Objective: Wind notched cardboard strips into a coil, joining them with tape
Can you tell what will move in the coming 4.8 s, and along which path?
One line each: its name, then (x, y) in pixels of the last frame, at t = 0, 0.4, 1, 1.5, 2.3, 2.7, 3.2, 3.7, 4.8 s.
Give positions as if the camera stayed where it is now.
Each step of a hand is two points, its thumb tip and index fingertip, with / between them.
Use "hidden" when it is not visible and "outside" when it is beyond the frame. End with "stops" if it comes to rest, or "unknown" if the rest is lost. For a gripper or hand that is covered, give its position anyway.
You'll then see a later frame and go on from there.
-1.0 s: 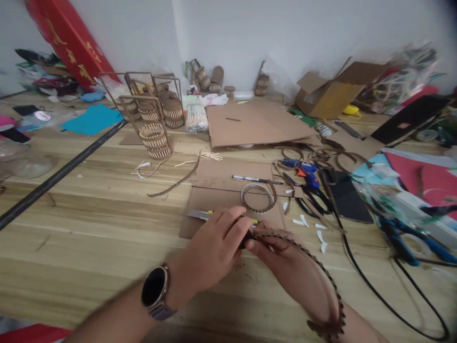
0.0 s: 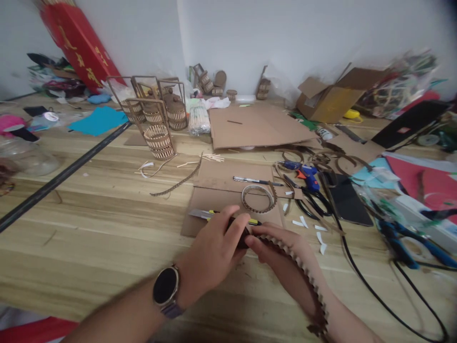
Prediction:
coiled notched cardboard strip: (239, 233) (240, 235) (239, 232) (241, 228) (237, 229) (233, 225) (223, 217) (221, 222) (226, 261)
thin white tape roll: (258, 198) (258, 198) (258, 198) (258, 198) (258, 198) (258, 198) (258, 198) (256, 198) (234, 218)
short curled cardboard strip: (269, 192) (269, 192) (269, 192) (269, 192) (269, 192) (269, 192) (269, 192) (254, 187) (222, 180)
left hand: (238, 236)/(248, 217) (237, 238)/(252, 216) (242, 240)/(248, 214) (245, 238)/(244, 205) (239, 233)/(252, 212) (240, 236)/(252, 209) (224, 228)/(229, 196) (227, 237)/(227, 202) (237, 307)/(243, 249)
right hand: (245, 236)/(240, 236) (246, 233)/(241, 236) (247, 232)/(243, 235) (248, 231)/(246, 231) (244, 233)/(244, 236) (243, 235)/(241, 240) (247, 233)/(237, 229) (265, 206)/(254, 200) (264, 214)/(252, 213)

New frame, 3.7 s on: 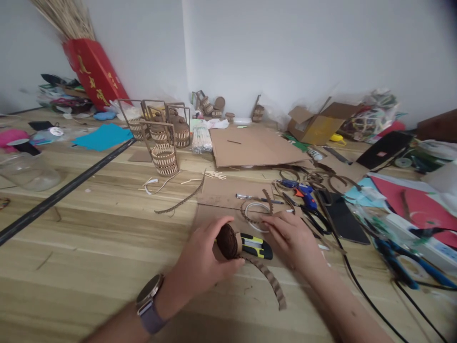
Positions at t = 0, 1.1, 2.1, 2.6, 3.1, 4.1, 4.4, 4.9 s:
coiled notched cardboard strip: (228, 241) (236, 284) (239, 278) (243, 285) (243, 275) (242, 260) (242, 260) (244, 264)
thin white tape roll: (259, 216) (242, 238) (233, 228) (236, 233) (236, 228) (255, 222) stops
short curled cardboard strip: (257, 205) (226, 198) stops
left hand: (235, 258)/(234, 221) (252, 337)/(252, 270) (242, 309)/(246, 254) (252, 320)/(251, 260) (248, 316)/(252, 254) (249, 284)/(249, 243) (252, 287)/(250, 243) (252, 287)/(253, 246)
right hand: (269, 224)/(258, 218) (269, 233)/(258, 232) (268, 235)/(258, 226) (261, 239)/(258, 245) (272, 234)/(265, 213) (270, 262)/(260, 251) (259, 261)/(255, 252) (254, 255)/(255, 251)

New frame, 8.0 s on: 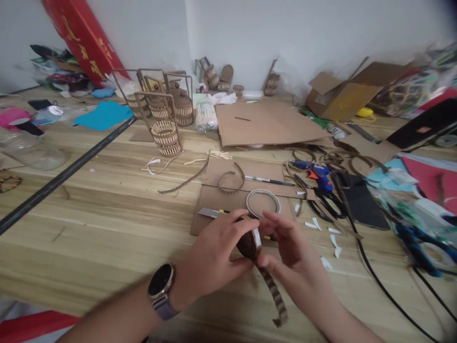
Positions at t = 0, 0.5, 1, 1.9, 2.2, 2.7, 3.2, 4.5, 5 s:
coiled notched cardboard strip: (249, 241) (244, 234) (243, 236) (246, 238) (242, 234) (246, 239) (246, 239) (249, 241) (257, 253)
small white tape piece: (257, 237) (255, 233) (256, 234) (258, 235) (254, 230) (259, 236) (306, 202) hidden hidden
left hand: (252, 253)/(259, 224) (238, 244)/(255, 222) (239, 244)/(255, 224) (241, 249)/(256, 226) (235, 246)/(252, 219) (240, 250)/(255, 225) (235, 248)/(250, 217) (244, 249)/(257, 220) (252, 257)/(269, 236)
right hand: (258, 251)/(263, 221) (261, 239)/(257, 242) (259, 238)/(254, 244) (262, 237)/(258, 245) (262, 239)/(255, 238) (264, 237)/(261, 245) (314, 203)/(313, 207) (274, 244)/(269, 249) (269, 246)/(275, 254)

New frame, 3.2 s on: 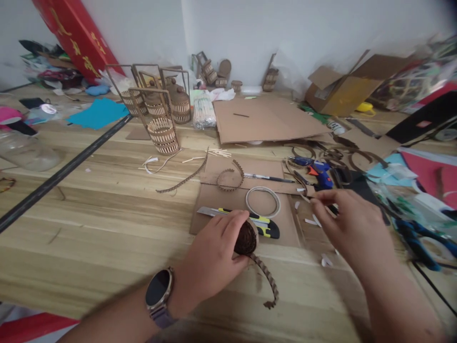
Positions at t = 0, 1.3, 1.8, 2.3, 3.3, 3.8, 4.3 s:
coiled notched cardboard strip: (246, 237) (249, 239) (257, 252) (252, 238) (239, 233) (241, 263) (246, 269)
thin white tape roll: (263, 202) (263, 202) (263, 202) (263, 202) (262, 203) (261, 219) (256, 219)
left hand: (235, 247)/(249, 215) (244, 247)/(257, 219) (252, 255)/(270, 234) (243, 243)/(265, 223) (243, 249)/(249, 209) (250, 307)/(260, 246) (264, 324)/(264, 248)
right hand: (314, 200)/(313, 203) (274, 243)/(270, 248) (270, 245)/(275, 253) (259, 237)/(265, 251) (282, 211)/(270, 207) (286, 219)/(276, 222) (280, 227)/(268, 219)

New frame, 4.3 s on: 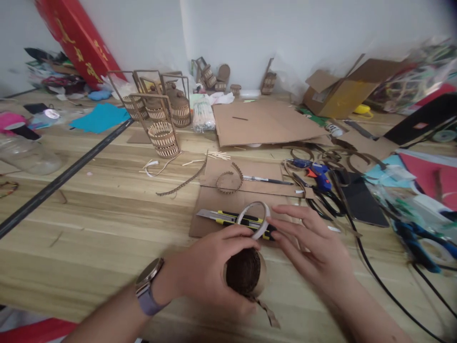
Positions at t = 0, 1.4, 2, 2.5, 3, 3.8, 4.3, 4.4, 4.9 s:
coiled notched cardboard strip: (245, 272) (250, 264) (253, 269) (249, 263) (249, 246) (248, 245) (248, 251) (252, 249) (246, 242)
thin white tape roll: (253, 221) (241, 212) (243, 218) (242, 211) (234, 205) stops
small white tape piece: hidden hidden hidden (299, 214) (271, 242) (264, 238) (263, 248) (264, 250) (259, 239)
left hand: (262, 326)/(263, 250) (260, 290)/(258, 240) (265, 303)/(260, 248) (265, 300)/(259, 236) (264, 277)/(254, 223) (265, 272)/(254, 222) (255, 264)/(262, 228) (255, 263)/(260, 224) (257, 262)/(252, 218)
right hand: (278, 229)/(266, 221) (267, 235)/(253, 229) (262, 229)/(258, 231) (293, 208)/(291, 213) (278, 244)/(271, 240) (264, 242)/(267, 240) (263, 241)/(259, 223) (269, 231)/(263, 226) (260, 247)/(263, 250)

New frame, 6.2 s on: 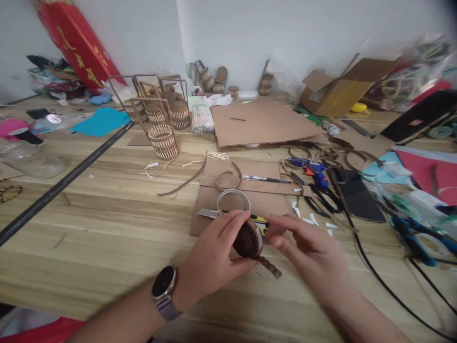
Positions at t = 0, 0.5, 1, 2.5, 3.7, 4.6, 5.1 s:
coiled notched cardboard strip: (247, 239) (243, 234) (243, 235) (244, 238) (238, 237) (241, 250) (243, 256)
small white tape piece: (259, 238) (255, 231) (253, 231) hidden hidden hidden hidden
left hand: (255, 253)/(253, 214) (246, 246)/(248, 211) (245, 247)/(246, 212) (248, 252)/(248, 216) (253, 248)/(242, 215) (255, 269)/(253, 243) (263, 307)/(249, 229)
right hand: (264, 238)/(259, 223) (262, 237)/(256, 239) (260, 235)/(255, 239) (285, 222)/(283, 229) (270, 238)/(269, 245) (255, 251)/(271, 251) (257, 271)/(248, 241)

